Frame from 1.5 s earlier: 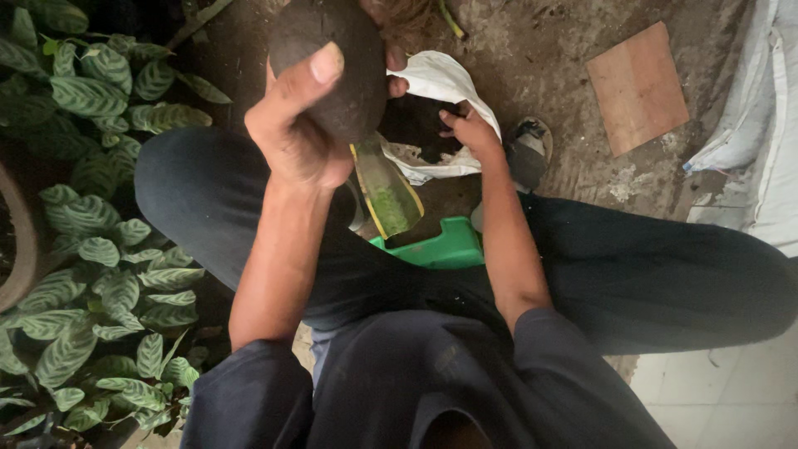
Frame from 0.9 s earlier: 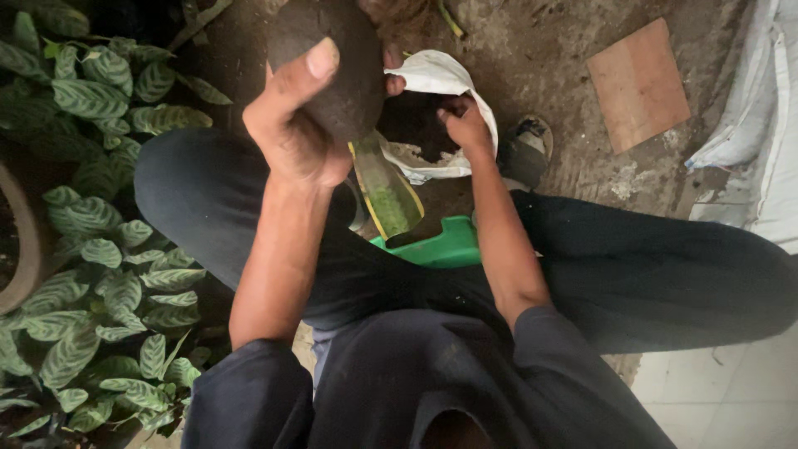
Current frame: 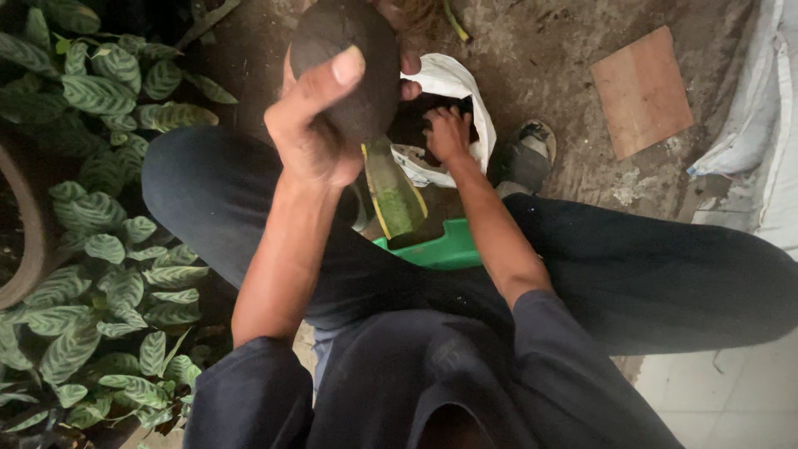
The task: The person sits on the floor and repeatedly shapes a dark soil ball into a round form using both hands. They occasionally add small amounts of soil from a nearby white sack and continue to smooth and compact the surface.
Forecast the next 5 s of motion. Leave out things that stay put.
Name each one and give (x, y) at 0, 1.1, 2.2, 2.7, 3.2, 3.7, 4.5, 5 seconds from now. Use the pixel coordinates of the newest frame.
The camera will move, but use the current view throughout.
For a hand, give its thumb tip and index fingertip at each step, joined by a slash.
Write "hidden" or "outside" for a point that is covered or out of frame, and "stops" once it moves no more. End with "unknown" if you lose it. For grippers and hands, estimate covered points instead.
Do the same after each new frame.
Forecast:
dark soil ball with snake plant leaves: (347, 71) (429, 162) (393, 110) (401, 137) (426, 148) (397, 118) (429, 138) (380, 94)
small clump of dark soil: hidden hidden (479, 115) (550, 90) (512, 82) (551, 77) (515, 96) (538, 85)
left hand: (342, 65)/(374, 14) (395, 202)/(475, 123) (367, 112)/(424, 62) (403, 138)/(458, 103) (444, 159)/(482, 115) (414, 112)/(446, 38) (440, 143)/(485, 106) (364, 51)/outside
right hand: (421, 129)/(422, 107) (438, 112)/(439, 104) (487, 113)/(481, 94) (560, 98)/(561, 67) (525, 90)/(530, 64) (560, 81)/(563, 51) (530, 99)/(533, 72) (565, 85)/(556, 52)

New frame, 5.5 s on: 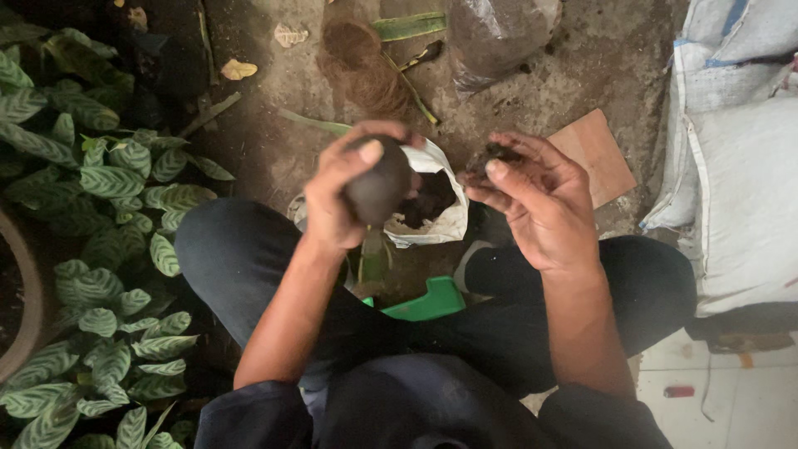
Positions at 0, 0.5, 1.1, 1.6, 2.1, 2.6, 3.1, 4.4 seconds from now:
dark soil ball with snake plant leaves: (377, 181) (429, 202) (426, 206) (428, 216) (429, 216) (432, 220) (437, 218) (449, 221)
small clump of dark soil: (497, 160) (479, 191) hidden hidden hidden hidden hidden hidden
left hand: (369, 146)/(401, 134) (399, 179)/(450, 167) (443, 212)/(455, 180) (437, 226)/(458, 194) (452, 240)/(463, 205) (435, 225)/(460, 199) (442, 220)/(463, 190) (448, 221)/(468, 189)
right hand: (500, 168)/(497, 139) (487, 199)/(498, 176) (458, 223)/(463, 207) (460, 233)/(464, 214) (472, 244)/(459, 223) (463, 255)/(456, 217) (474, 222)/(460, 149) (462, 243)/(467, 158)

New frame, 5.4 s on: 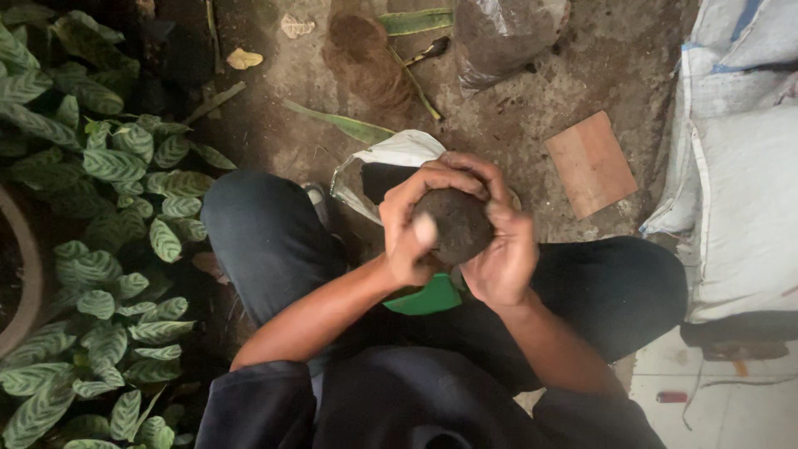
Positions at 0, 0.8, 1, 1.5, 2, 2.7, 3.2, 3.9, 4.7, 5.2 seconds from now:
dark soil ball with snake plant leaves: (453, 224) (445, 221) (442, 221) (457, 231) (454, 216) (458, 214) (438, 212) (429, 207) (430, 204) (434, 204)
left hand: (428, 227)/(464, 188) (447, 219)/(463, 191) (445, 211)/(460, 193) (432, 208)/(471, 195) (452, 198)/(472, 179) (459, 232)/(470, 172) (445, 217)/(454, 168) (442, 216)/(447, 175) (424, 204)/(448, 172) (434, 200)/(453, 171)
right hand: (498, 205)/(455, 161) (481, 222)/(460, 151) (472, 226)/(460, 153) (480, 218)/(453, 164) (477, 217)/(477, 143) (468, 235)/(488, 134) (517, 219)/(514, 121) (483, 215)/(526, 178) (603, 154)/(627, 115) (504, 209)/(477, 198)

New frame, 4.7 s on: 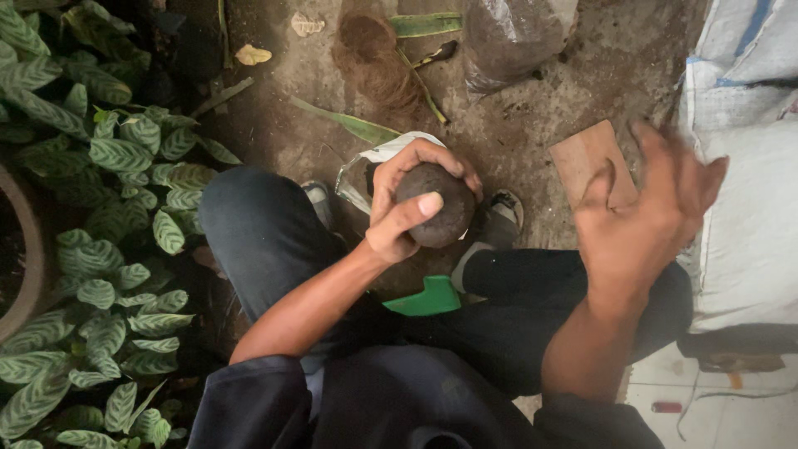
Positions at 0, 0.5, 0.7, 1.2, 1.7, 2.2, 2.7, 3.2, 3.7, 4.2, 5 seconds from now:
dark soil ball with snake plant leaves: (435, 205) (439, 205) (440, 206) (460, 188) (464, 202) (456, 206) (459, 217) (471, 226) (474, 228) (474, 226) (473, 217)
left hand: (430, 205)/(455, 174) (439, 201)/(459, 173) (442, 205)/(461, 176) (420, 145)/(470, 143) (466, 181)/(480, 167) (455, 195)/(473, 169) (455, 201)/(474, 186) (427, 210)/(467, 198) (459, 208)/(467, 162) (459, 205)/(464, 153) (463, 211)/(460, 162)
right hand: (607, 162)/(633, 124) (509, 213)/(483, 200) (506, 215)/(475, 202) (502, 203)/(501, 138) (517, 181)/(491, 130) (482, 217)/(482, 144) (483, 220)/(476, 151) (516, 247)/(506, 206) (514, 252)/(490, 206) (508, 233)/(484, 187) (516, 245)/(503, 205)

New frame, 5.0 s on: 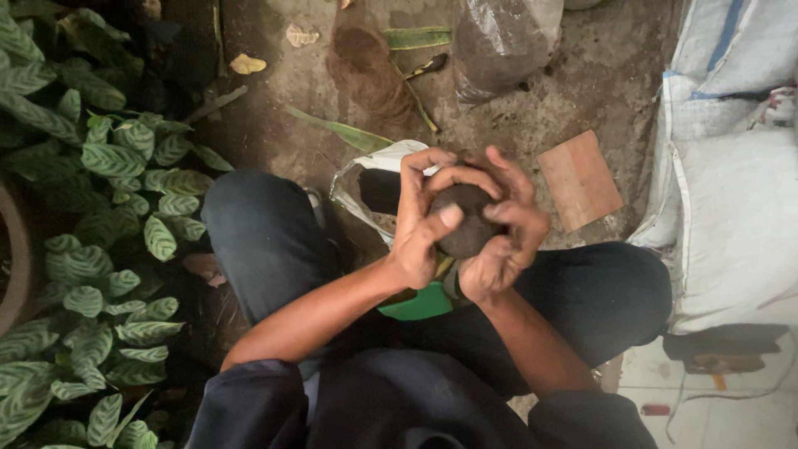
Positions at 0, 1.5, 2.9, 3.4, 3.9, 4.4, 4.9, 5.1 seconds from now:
left hand: (456, 216)/(452, 168) (450, 201)/(439, 178) (444, 211)/(455, 174) (429, 212)/(450, 195) (440, 200)/(445, 179) (434, 195)/(452, 150) (440, 171)/(453, 135) (445, 171)/(458, 135)
right hand: (508, 247)/(495, 209) (466, 257)/(494, 210) (467, 258)/(495, 205) (473, 247)/(498, 208) (474, 240)/(497, 206) (441, 251)/(461, 203) (443, 240)/(460, 205) (445, 242)/(479, 198)

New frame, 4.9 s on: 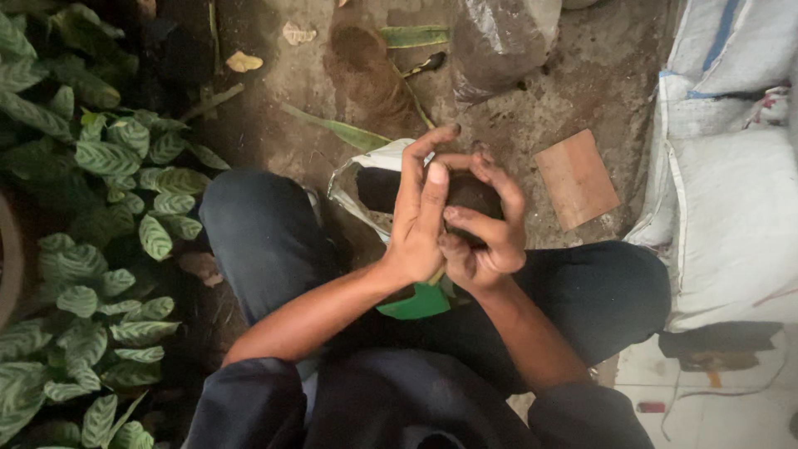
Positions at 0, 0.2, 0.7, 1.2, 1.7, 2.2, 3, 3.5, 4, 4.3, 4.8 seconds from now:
dark soil ball with snake plant leaves: (469, 210) (469, 209) (465, 222) (461, 229) (462, 219) (464, 218) (454, 227) (435, 201) (430, 175) (464, 197) (471, 207)
left hand: (439, 169)/(451, 133) (444, 170)/(456, 134) (468, 201)/(467, 160) (461, 211)/(456, 146) (473, 195)/(487, 185) (477, 196)/(467, 152) (449, 210)/(480, 210) (454, 168)/(456, 170) (411, 133)/(446, 139) (413, 123)/(464, 108) (414, 153)/(442, 98)
right hand: (441, 238)/(459, 204) (444, 241)/(478, 197) (467, 249)/(485, 184) (460, 247)/(476, 179) (508, 233)/(481, 131) (529, 192)/(492, 121) (522, 171)/(450, 168) (518, 149)/(445, 137) (439, 197)/(455, 141) (493, 166)/(486, 166) (494, 156)/(487, 169)

